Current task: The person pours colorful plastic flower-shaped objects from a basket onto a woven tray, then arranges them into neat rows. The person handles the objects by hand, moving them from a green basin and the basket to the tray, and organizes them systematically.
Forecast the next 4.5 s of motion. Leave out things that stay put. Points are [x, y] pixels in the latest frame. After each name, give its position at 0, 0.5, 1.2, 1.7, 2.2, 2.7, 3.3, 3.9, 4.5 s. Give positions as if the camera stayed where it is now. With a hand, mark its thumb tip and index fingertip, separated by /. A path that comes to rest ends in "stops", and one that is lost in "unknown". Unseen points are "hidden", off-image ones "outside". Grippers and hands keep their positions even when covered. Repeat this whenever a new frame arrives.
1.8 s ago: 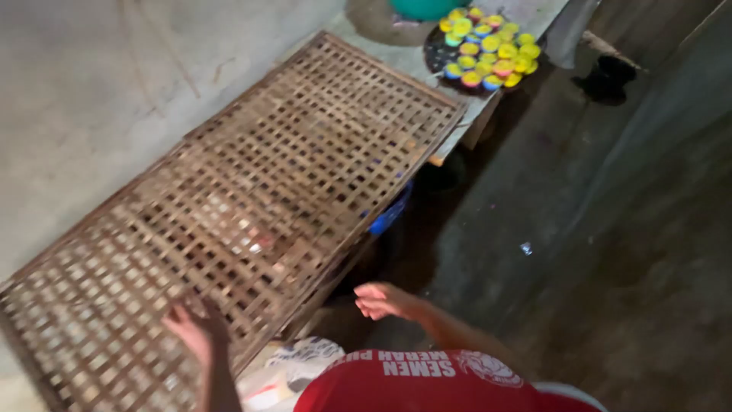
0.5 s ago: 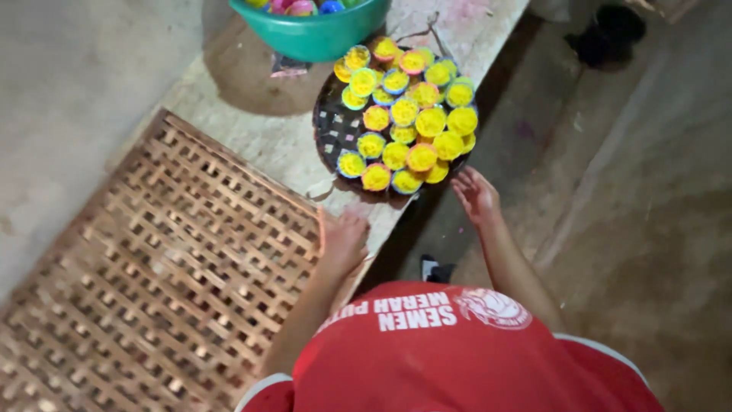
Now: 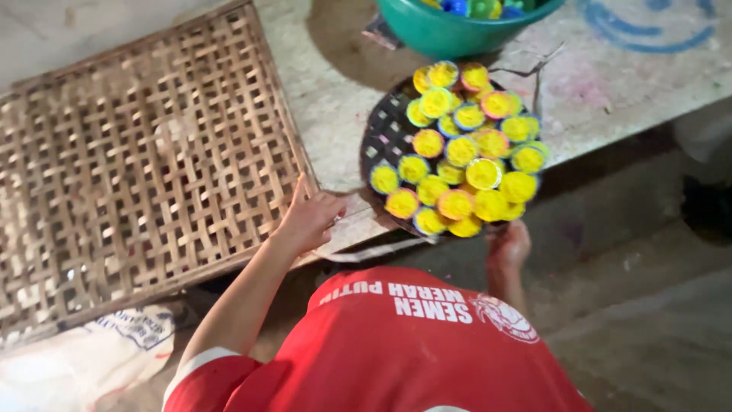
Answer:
round dark woven basket: [440, 154] [477, 199] [469, 217] [297, 160] [263, 103] [233, 63] [172, 33] [349, 118] [602, 157]
left hand: [326, 231]/[339, 215] [390, 191]/[382, 174] [386, 203]/[372, 183] [216, 188]/[204, 183] [153, 180]/[130, 163] [149, 176]/[138, 158] [143, 178]/[126, 165] [269, 211]/[262, 189] [438, 236]/[441, 227]
right hand: [514, 223]/[507, 218] [557, 244]/[548, 230] [576, 261]/[568, 255] [399, 145]/[393, 150] [329, 75]/[340, 86] [298, 36]/[308, 37] [312, 81]/[332, 69] [467, 177]/[471, 169] [624, 255]/[621, 241]

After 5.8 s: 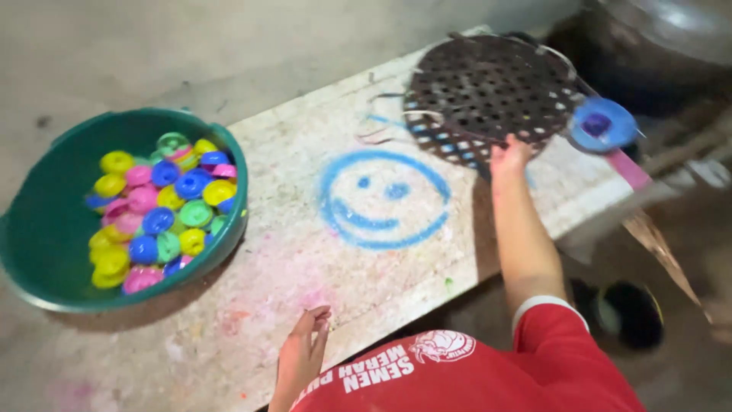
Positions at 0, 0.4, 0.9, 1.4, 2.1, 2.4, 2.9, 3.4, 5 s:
round dark woven basket: [489, 97] [465, 69] [470, 99] hidden hidden hidden hidden hidden hidden
green plastic basin: [124, 208] [124, 208] [124, 208] [124, 208] [119, 316] [85, 369] outside outside outside
left hand: [323, 327]/[321, 312] [346, 324]/[339, 312] [352, 350]/[344, 335] outside outside outside outside outside outside
right hand: [510, 130]/[519, 122] [481, 94]/[481, 92] [484, 110]/[466, 103] [292, 322]/[292, 310] [184, 356]/[176, 334] outside/[181, 383] outside outside outside

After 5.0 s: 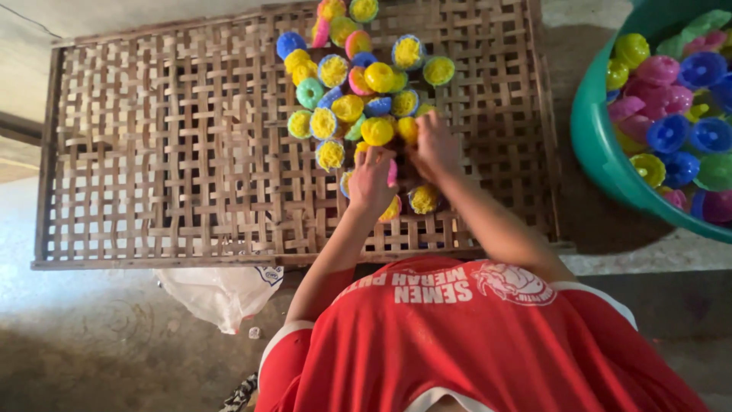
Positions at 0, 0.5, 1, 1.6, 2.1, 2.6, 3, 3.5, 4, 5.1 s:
pink flower mold: [390, 172] [454, 159] hidden hidden hidden hidden hidden hidden hidden hidden
yellow flower mold: [408, 130] [468, 140] hidden hidden hidden hidden hidden hidden hidden hidden
blue flower mold: [348, 183] [348, 183] [350, 179] [353, 173] [442, 200] hidden hidden hidden hidden hidden
blue flower mold: [423, 199] [423, 199] [423, 199] [462, 177] [457, 203] hidden hidden hidden hidden hidden
pink flower mold: [372, 222] [372, 222] [372, 222] [372, 222] [372, 222] [362, 213] [356, 206] [344, 185] [667, 135] hidden
yellow flower mold: hidden hidden hidden hidden hidden hidden [384, 146] [499, 151] [686, 158] [664, 104]
green flower mold: [356, 128] [356, 128] [356, 128] [356, 128] [356, 128] [356, 128] [356, 128] [356, 128] [356, 128] [463, 160]
pink flower mold: hidden hidden hidden hidden hidden hidden hidden [407, 135] [407, 135] [514, 105]
left hand: [393, 187]/[392, 159] [462, 190]/[442, 123] [360, 202]/[368, 171] [357, 178]/[349, 156] [447, 207]/[431, 167] [379, 214]/[376, 187] [360, 215]/[354, 194] [349, 193]/[344, 170] [418, 179]/[410, 149] [439, 180]/[442, 158]
right hand: [406, 147]/[420, 128] [462, 159]/[466, 137] [458, 200]/[474, 181] [468, 181]/[465, 150] [469, 190]/[449, 172] [531, 143]/[552, 124] [395, 148]/[381, 134] [498, 156]/[491, 130] [686, 154]/[664, 143] [516, 107]/[517, 90]

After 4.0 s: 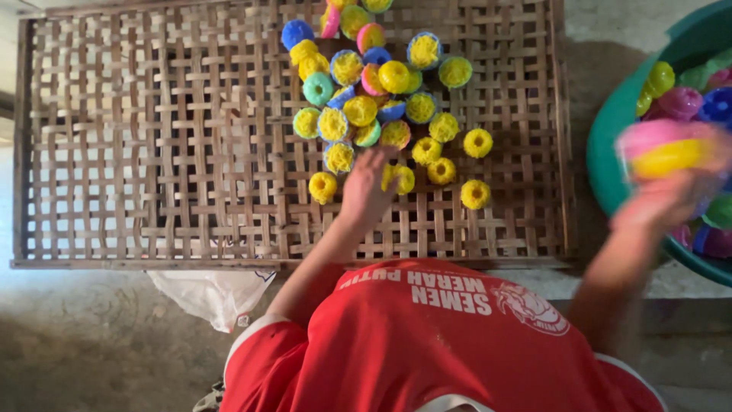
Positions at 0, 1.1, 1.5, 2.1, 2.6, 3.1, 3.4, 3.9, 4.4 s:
yellow flower mold: [669, 159] [650, 103] [650, 103] hidden hidden hidden hidden hidden hidden
green flower mold: [367, 134] [426, 173] [437, 168] hidden hidden hidden hidden hidden hidden
pink flower mold: [395, 135] [499, 101] [494, 163] hidden hidden hidden hidden hidden hidden
blue flower mold: [333, 124] [333, 124] [333, 124] [320, 142] [309, 156] [365, 210] [408, 211] [655, 159] hidden
blue flower mold: hidden [390, 114] [390, 114] [390, 114] [395, 116] [422, 130] [423, 202] [676, 145] hidden
left hand: [401, 178]/[392, 147] [422, 178]/[425, 155] [436, 174]/[436, 148] [346, 131]/[336, 98] [324, 159]/[317, 136] [368, 208]/[368, 180] [412, 219]/[410, 177] [381, 168]/[369, 156] [383, 171]/[373, 144]
right hand: [669, 155]/[648, 144] [502, 102]/[503, 84] [497, 163]/[491, 142] [598, 110]/[639, 96] [402, 123]/[393, 100] [429, 135]/[419, 117] [440, 195]/[420, 174] [681, 144]/[706, 131] [410, 112]/[404, 87]

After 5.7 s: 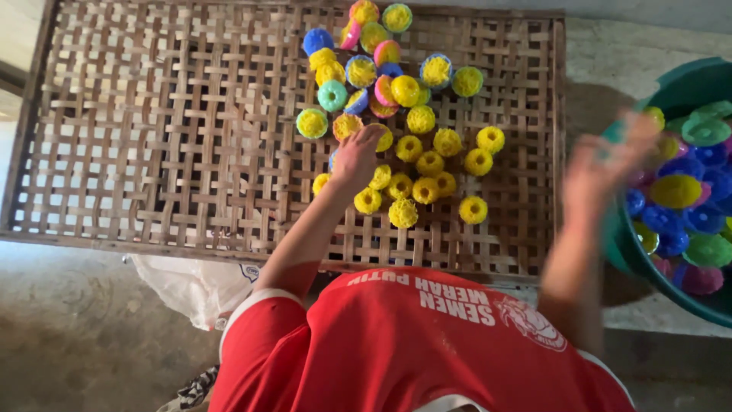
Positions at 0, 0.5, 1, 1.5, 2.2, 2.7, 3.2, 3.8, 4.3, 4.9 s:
yellow flower mold: [405, 89] [414, 86] [665, 86] hidden hidden hidden hidden hidden hidden hidden
yellow flower mold: hidden hidden [394, 143] [407, 152] hidden hidden hidden hidden hidden hidden
green flower mold: [467, 81] [467, 81] [467, 81] [467, 81] [467, 81] [493, 81] [512, 106] [664, 152] [695, 219] hidden
pink flower mold: [384, 92] [384, 92] [384, 92] [384, 92] [396, 104] [407, 116] [426, 120] [530, 182] stops
left hand: [371, 157]/[383, 130] [378, 167]/[382, 140] [396, 158]/[395, 133] [401, 155]/[402, 126] [388, 125]/[396, 99] [398, 130]/[396, 109] [418, 119]/[418, 99] [410, 137]/[436, 126] [420, 161]/[442, 156] [337, 182]/[350, 175]
right hand: [584, 144]/[625, 124] [416, 98]/[423, 80] [609, 114]/[656, 102] [461, 173]/[464, 147] [560, 143]/[591, 120] [488, 86]/[497, 67] [512, 108]/[500, 99] [685, 160]/[659, 136] [468, 207]/[469, 192] [583, 207]/[624, 201]

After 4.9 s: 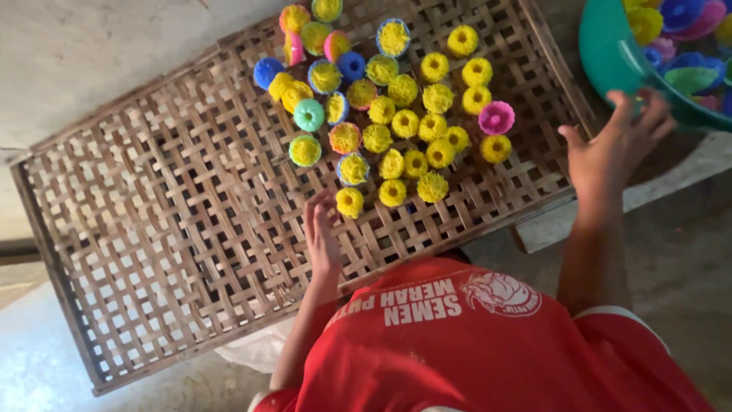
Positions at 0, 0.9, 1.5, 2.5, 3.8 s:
blue flower mold: [392, 37] [392, 37] [375, 63] [402, 31] [335, 199]
green flower mold: [309, 114] [309, 114] [309, 114] [269, 119] [343, 202]
blue flower mold: [351, 65] [351, 65] [351, 65] [351, 65] [335, 78]
left hand: [318, 206]/[329, 193] [323, 209]/[322, 198] [329, 226]/[326, 213] [287, 119]/[252, 111] [322, 195]/[329, 175]
right hand: [567, 127]/[605, 105] [572, 55]/[560, 49] [386, 41]/[381, 38] [398, 49]/[401, 5] [356, 75]/[351, 61]

